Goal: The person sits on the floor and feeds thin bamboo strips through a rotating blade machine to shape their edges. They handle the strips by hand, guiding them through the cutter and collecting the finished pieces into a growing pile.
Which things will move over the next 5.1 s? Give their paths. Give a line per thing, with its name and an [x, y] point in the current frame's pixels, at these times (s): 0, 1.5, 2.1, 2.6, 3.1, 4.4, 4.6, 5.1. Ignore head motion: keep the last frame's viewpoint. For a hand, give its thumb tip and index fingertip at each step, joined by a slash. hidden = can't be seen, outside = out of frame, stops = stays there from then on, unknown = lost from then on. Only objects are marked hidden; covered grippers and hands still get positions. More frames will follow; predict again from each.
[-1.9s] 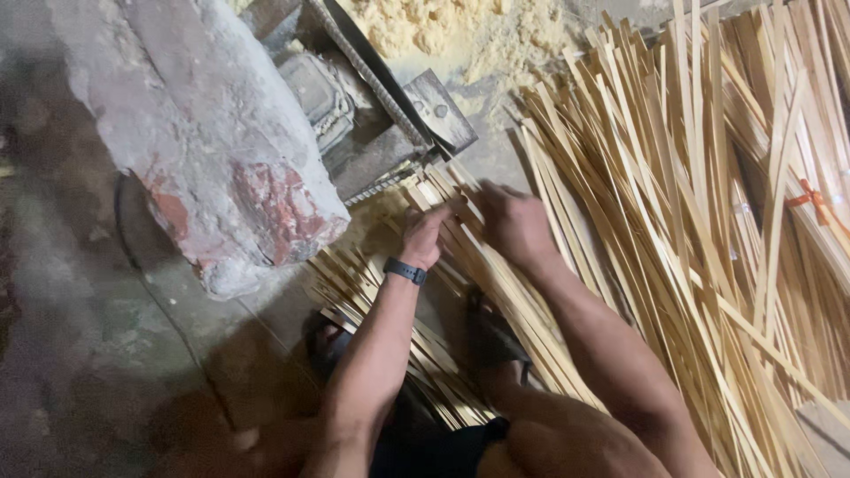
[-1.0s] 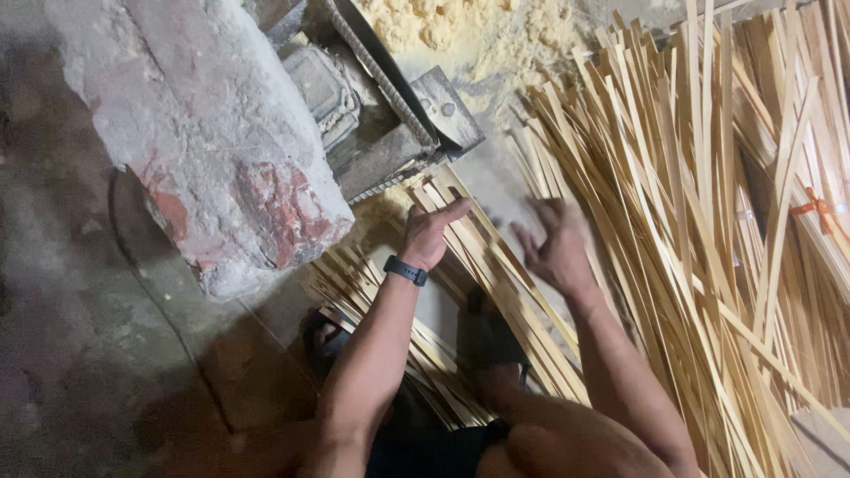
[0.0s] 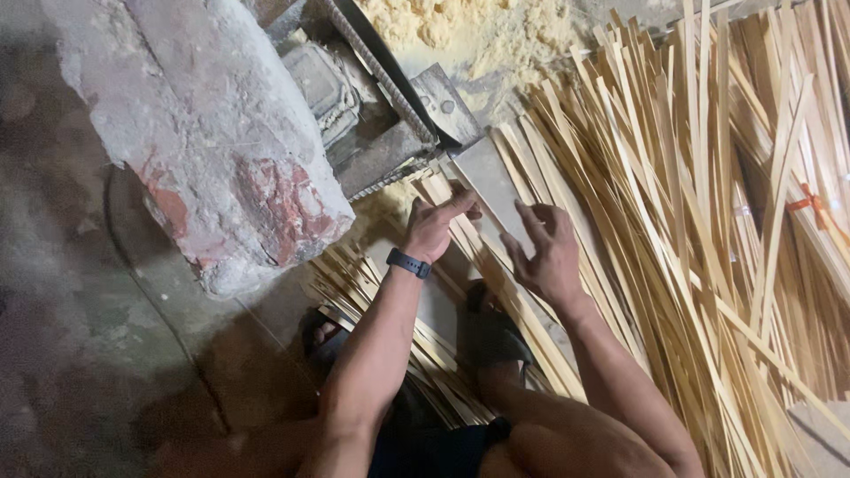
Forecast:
bundle of bamboo strips: [507, 295] [503, 291] [509, 298] [510, 296] [504, 296] [509, 283] [506, 277] [499, 288]
left hand: [469, 197]/[472, 198] [455, 215]/[458, 205] [470, 197]/[470, 199] [451, 201]/[435, 197] [444, 190]/[461, 189] [474, 190]/[468, 191] [469, 192]/[459, 188] [467, 188]/[468, 181]
right hand: [514, 228]/[521, 209] [479, 189]/[477, 174] [508, 236]/[502, 222] [478, 195]/[473, 190] [521, 219]/[511, 219] [511, 228]/[513, 212] [497, 204]/[492, 200] [515, 202]/[512, 196]

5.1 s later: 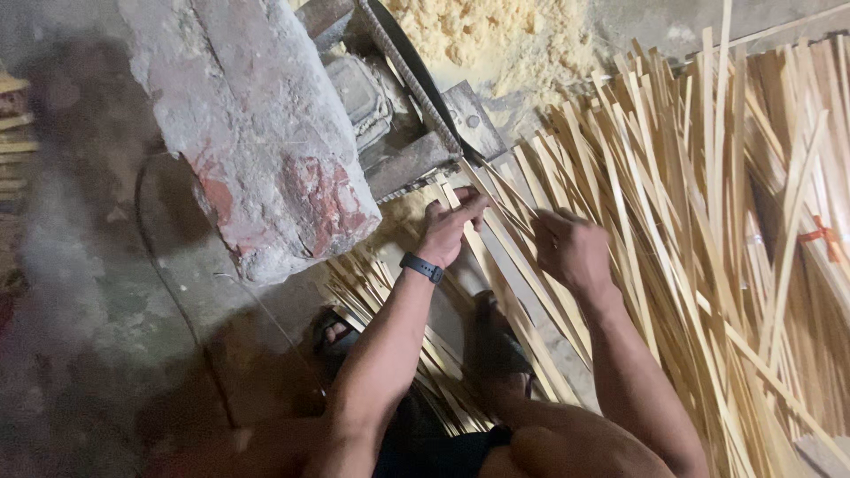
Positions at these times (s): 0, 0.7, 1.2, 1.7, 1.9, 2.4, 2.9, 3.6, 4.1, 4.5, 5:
single bamboo strip: hidden hidden hidden hidden hidden hidden hidden hidden hidden [475, 171] [516, 214]
left hand: [483, 201]/[484, 195] [481, 222]/[484, 208] [491, 216]/[472, 209] [473, 219]/[481, 206] [476, 219]/[483, 204] [490, 227]/[493, 214] [475, 230]/[476, 217] [481, 217]/[480, 211] [472, 214]/[481, 201] [474, 210]/[482, 204] [488, 194]/[499, 189]
right hand: [531, 217]/[528, 211] [492, 208]/[493, 205] [525, 250]/[529, 228] [499, 207]/[496, 197] [484, 203]/[484, 187] [508, 259]/[515, 238] [519, 238]/[515, 233] [533, 235]/[526, 217] [502, 211]/[497, 212] [484, 201]/[491, 203] [517, 235]/[515, 223]

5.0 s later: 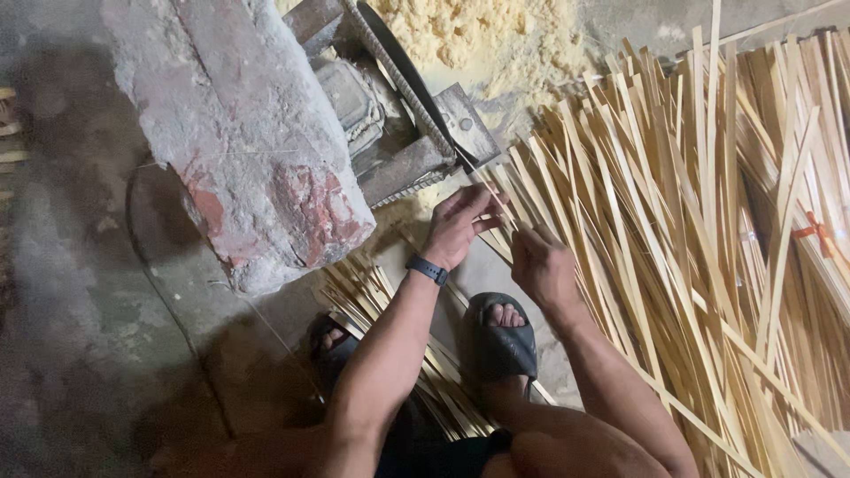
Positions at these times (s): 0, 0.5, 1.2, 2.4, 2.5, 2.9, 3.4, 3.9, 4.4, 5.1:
bundle of bamboo strips: [430, 366] [430, 366] [430, 366] [427, 396] [425, 400] [597, 298] outside [759, 286] [546, 211] [645, 291]
single bamboo strip: [511, 215] [477, 180] hidden hidden hidden hidden hidden hidden hidden hidden
left hand: [483, 195]/[494, 190] [482, 195]/[490, 189] [576, 245]/[553, 219] [385, 304]/[410, 297] [378, 305]/[408, 293] [334, 277]/[312, 269] [662, 403]/[656, 308] [847, 362]/outside [649, 181]/[661, 109] [650, 278]/[631, 227]
right hand: [512, 237]/[511, 225] [495, 212]/[488, 196] [631, 288]/[694, 243] [351, 330]/[366, 334] [340, 333]/[356, 335] [582, 352]/[597, 358] [797, 370]/[805, 371] [847, 126]/outside unknown

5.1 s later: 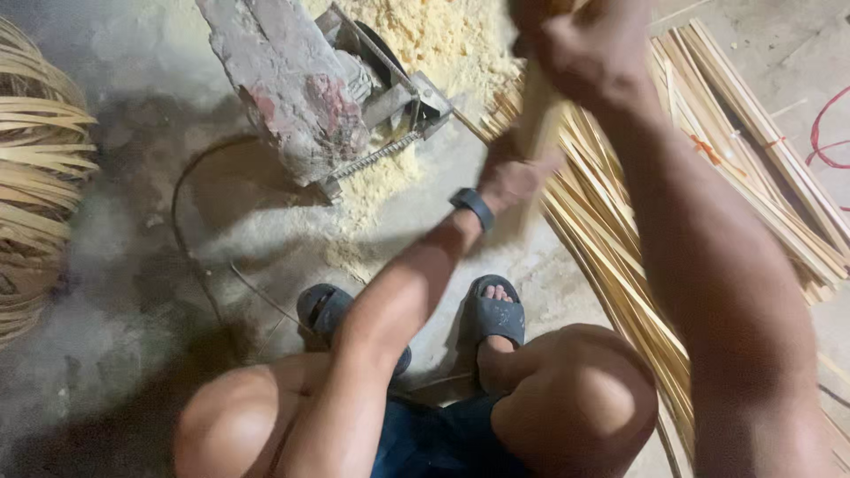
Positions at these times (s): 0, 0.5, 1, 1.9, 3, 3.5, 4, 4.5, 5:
bundle of bamboo strips: [538, 113] [528, 212] [502, 263] [506, 260] [503, 270] [494, 264] [496, 264] [500, 279] [498, 262]
single bamboo strip: hidden hidden hidden hidden hidden hidden [474, 172] [443, 157] [501, 184]
left hand: [570, 162]/[555, 143] [444, 116]/[451, 108] [448, 194]/[483, 178] [451, 187]/[471, 175] [445, 181]/[447, 175] [446, 189]/[457, 187] [429, 183]/[434, 179] [434, 199]/[447, 198] [446, 184]/[451, 183]
right hand: [510, 11]/[524, 17] [622, 352]/[645, 349] [579, 383]/[592, 348] [466, 247]/[493, 212] [478, 223]/[482, 211] [479, 215]/[473, 208] [479, 172]/[478, 174] [443, 171]/[450, 164] [477, 215]/[477, 210]

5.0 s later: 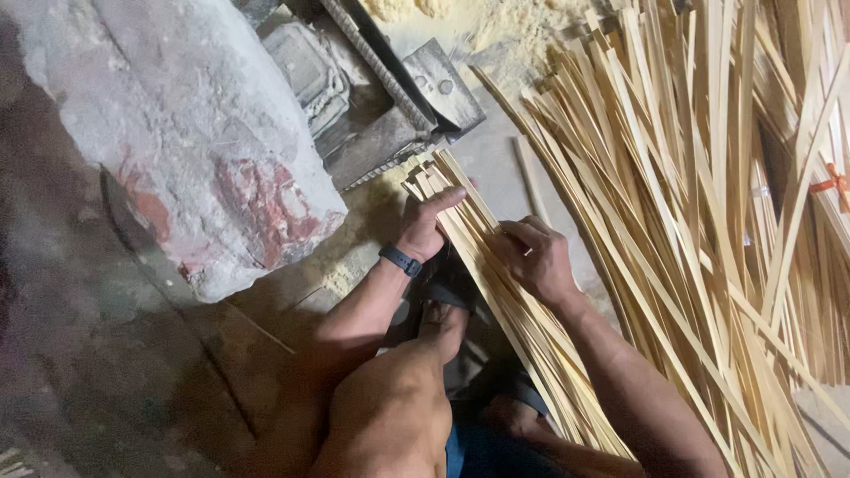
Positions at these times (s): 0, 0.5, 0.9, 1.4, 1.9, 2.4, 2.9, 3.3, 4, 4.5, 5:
bundle of bamboo strips: [515, 305] [509, 324] [506, 304] [514, 303] stops
left hand: [460, 196]/[468, 185] [406, 229]/[426, 207] [450, 200]/[464, 188] [454, 190]/[463, 186] [456, 195]/[463, 178] [456, 190]/[464, 180] [456, 197]/[467, 190] [455, 190]/[468, 178] [458, 191]/[462, 183] [462, 183]/[470, 183] [451, 197]/[459, 183]
right hand: [496, 238]/[498, 228] [539, 218]/[524, 198] [489, 189]/[480, 165] [530, 215]/[527, 194] [490, 192]/[484, 183] [523, 216]/[527, 191] [501, 196]/[493, 190] [482, 183]/[477, 170] [485, 179]/[477, 175] [528, 201]/[519, 185] [490, 190]/[487, 178]

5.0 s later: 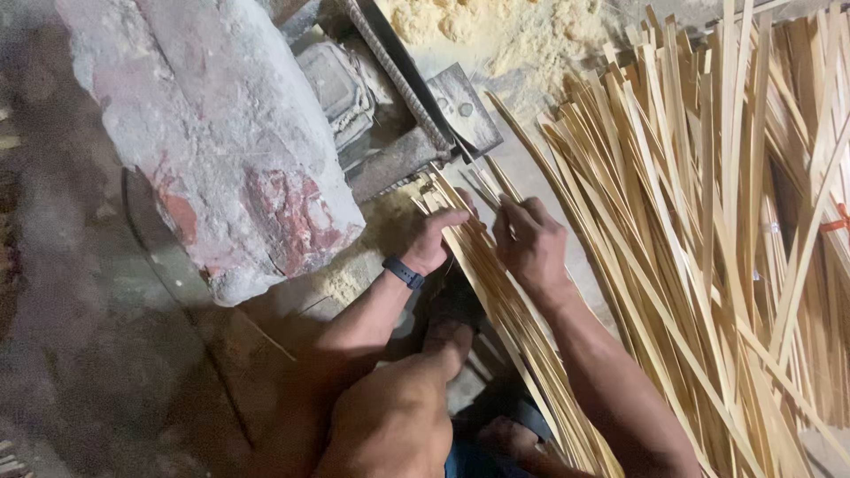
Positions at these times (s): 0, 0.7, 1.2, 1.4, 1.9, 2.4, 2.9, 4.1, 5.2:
bundle of bamboo strips: [518, 325] [531, 339] [519, 326] [516, 327] [525, 324] [535, 328] [529, 336] [525, 329] [523, 326]
left hand: [462, 215]/[470, 202] [490, 228]/[496, 242] [464, 208]/[469, 205] [455, 205]/[470, 199] [470, 211]/[483, 197] [477, 226]/[478, 204] [478, 213]/[490, 207] [480, 214]/[477, 218] [471, 211]/[481, 201]
right hand: [502, 210]/[500, 199] [545, 242]/[546, 221] [499, 202]/[495, 192] [479, 191]/[480, 174] [501, 252]/[506, 237] [490, 266]/[494, 253] [522, 251]/[519, 246] [511, 250]/[511, 227] [504, 206]/[499, 201]

